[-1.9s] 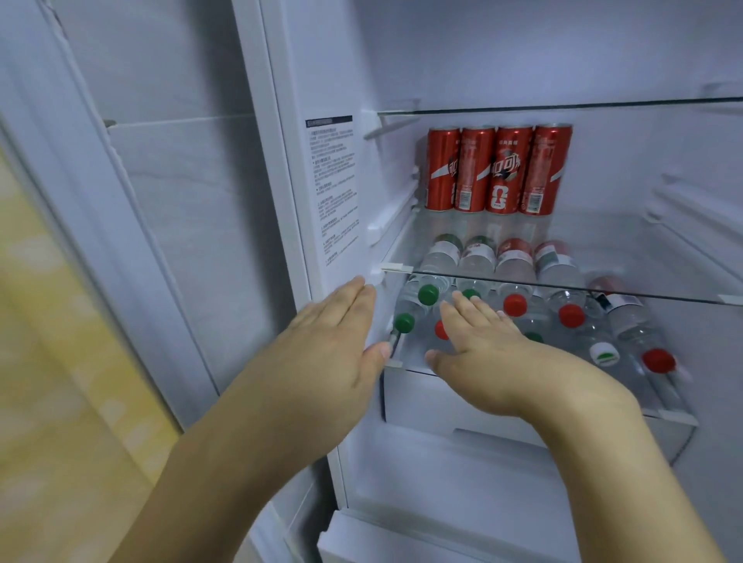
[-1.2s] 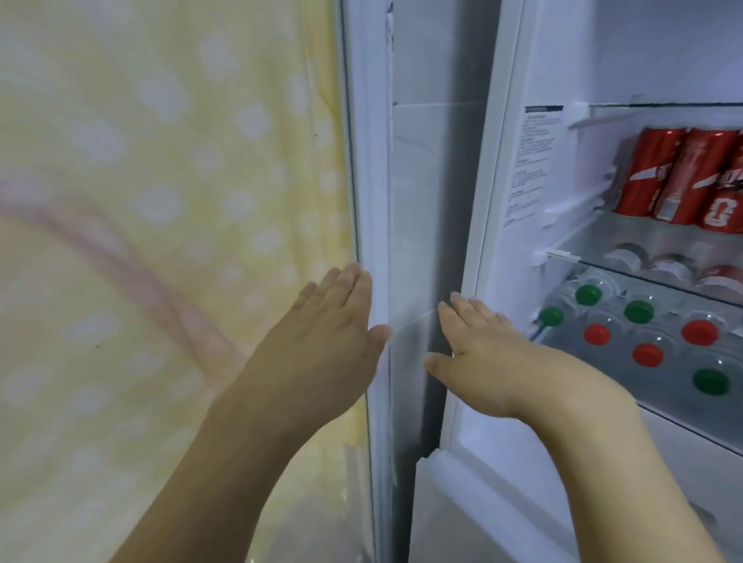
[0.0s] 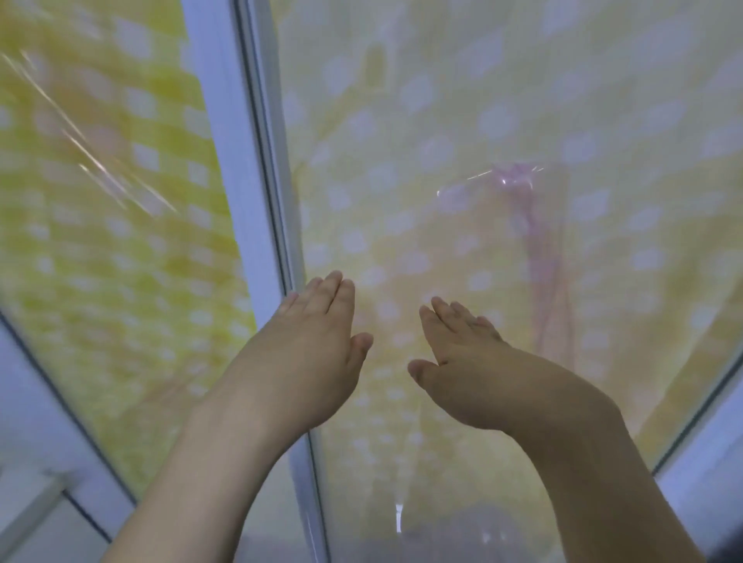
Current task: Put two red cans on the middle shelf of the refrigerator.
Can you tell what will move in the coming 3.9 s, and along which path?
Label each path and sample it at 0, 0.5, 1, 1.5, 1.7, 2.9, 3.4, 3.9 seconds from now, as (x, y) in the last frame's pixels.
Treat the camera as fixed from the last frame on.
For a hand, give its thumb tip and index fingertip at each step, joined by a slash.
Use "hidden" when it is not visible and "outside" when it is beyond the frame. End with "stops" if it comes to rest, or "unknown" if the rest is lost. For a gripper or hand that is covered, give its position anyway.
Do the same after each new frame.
left hand: (368, 321)/(349, 264) (44, 403)/(8, 339) unknown
right hand: (408, 350)/(418, 296) (132, 399)/(146, 334) outside unknown

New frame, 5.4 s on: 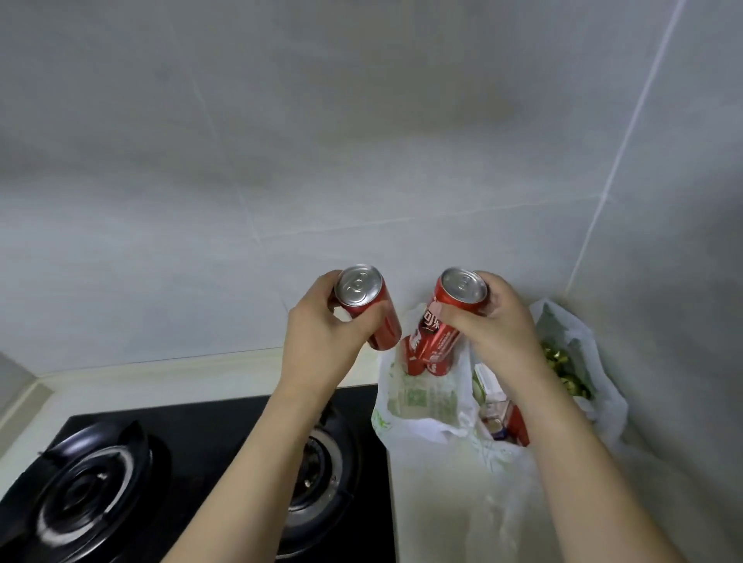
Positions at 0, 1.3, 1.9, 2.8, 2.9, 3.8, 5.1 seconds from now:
red cola can: (370, 306) (58, 496) outside hidden hidden hidden hidden
red cola can: (447, 316) (215, 479) outside hidden hidden hidden hidden
left hand: (384, 308)/(366, 278) (81, 406)/(20, 390) outside unknown
right hand: (429, 312)/(449, 283) (170, 369)/(201, 341) outside unknown

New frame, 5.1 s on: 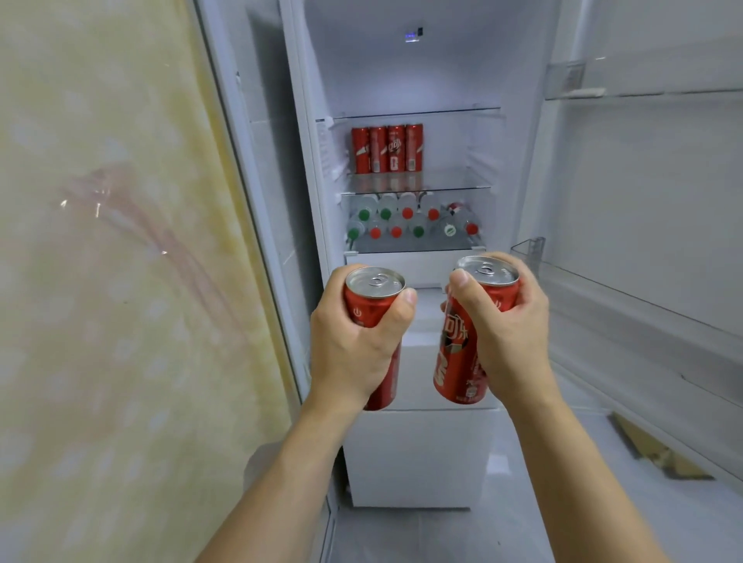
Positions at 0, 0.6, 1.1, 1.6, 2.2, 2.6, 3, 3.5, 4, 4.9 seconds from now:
red cola can: (375, 337) (405, 255) (380, 219) (349, 195) (386, 155) (392, 149) (393, 151) (405, 149) (418, 146) (430, 143)
red cola can: (474, 330) (461, 248) (423, 219) (386, 197) (418, 156) (423, 149) (422, 148) (436, 145) (450, 144) (450, 144)
left hand: (415, 289)/(386, 277) (416, 236)/(393, 232) (386, 214)/(371, 211) (364, 193)/(350, 191) (389, 145)/(379, 144) (397, 131)/(390, 131) (401, 132)/(392, 132) (415, 129)/(403, 130) (429, 128)/(415, 128) (440, 147)/(417, 126)
right hand: (452, 274)/(467, 261) (441, 219)/(447, 213) (409, 201)/(414, 197) (380, 184)/(386, 183) (412, 139)/(417, 139) (416, 126)/(424, 129) (417, 126)/(424, 131) (434, 122)/(441, 129) (442, 122)/(457, 124) (449, 128)/(459, 126)

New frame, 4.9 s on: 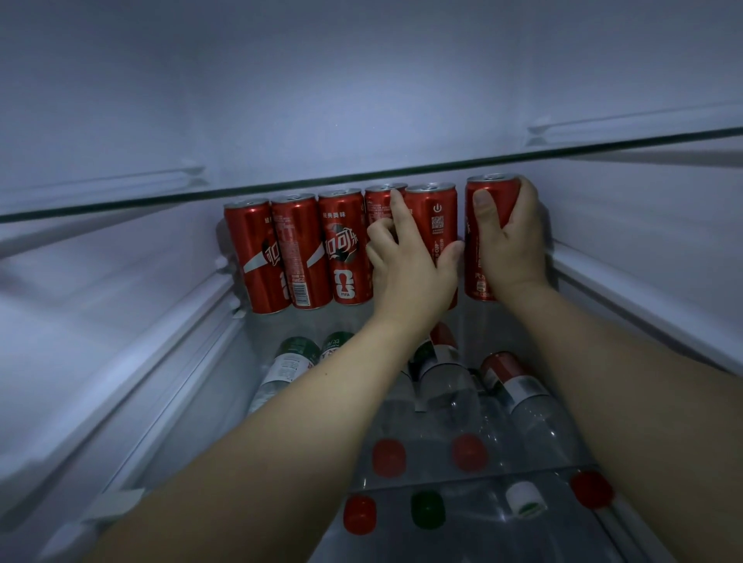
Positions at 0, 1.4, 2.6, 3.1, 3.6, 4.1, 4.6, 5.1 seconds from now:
red cola can: (435, 241) (436, 233) (432, 265) (432, 265) (432, 265) (432, 265) (432, 265) hidden
left hand: (461, 242)/(392, 191) (447, 288)/(440, 248) (405, 320)/(392, 286) (269, 376)/(239, 316) outside/(89, 475) unknown
right hand: (479, 191)/(501, 182) (479, 205)/(505, 179) (471, 251)/(483, 246) (356, 386)/(389, 306) outside/(326, 438) outside/(199, 532) unknown

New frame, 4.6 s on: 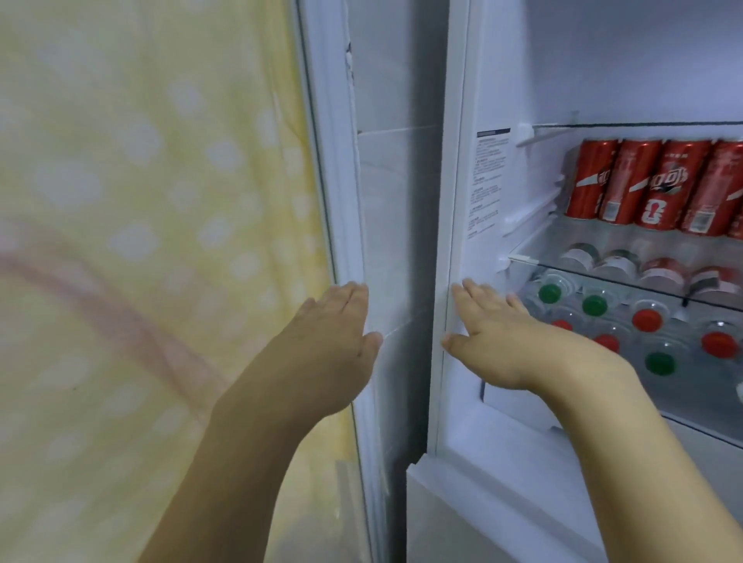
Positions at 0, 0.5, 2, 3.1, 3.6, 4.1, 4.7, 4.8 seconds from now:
left hand: (376, 323)/(365, 274) (204, 375)/(183, 310) unknown
right hand: (443, 326)/(453, 276) (276, 368)/(293, 303) unknown

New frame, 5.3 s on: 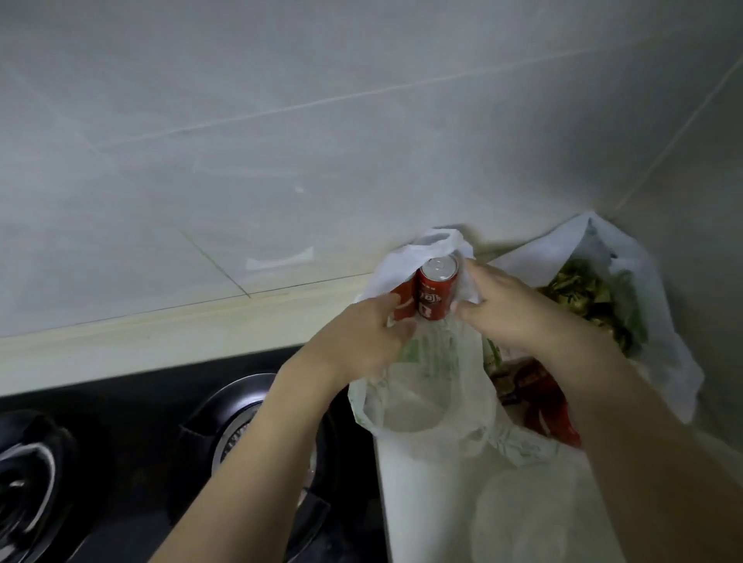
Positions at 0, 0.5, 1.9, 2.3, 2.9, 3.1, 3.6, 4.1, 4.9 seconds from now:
red cola can: (403, 297) (400, 278) hidden hidden hidden hidden hidden hidden hidden
left hand: (413, 314)/(411, 315) (409, 288)/(400, 257) unknown
right hand: (454, 297)/(448, 254) (425, 296)/(430, 265) unknown

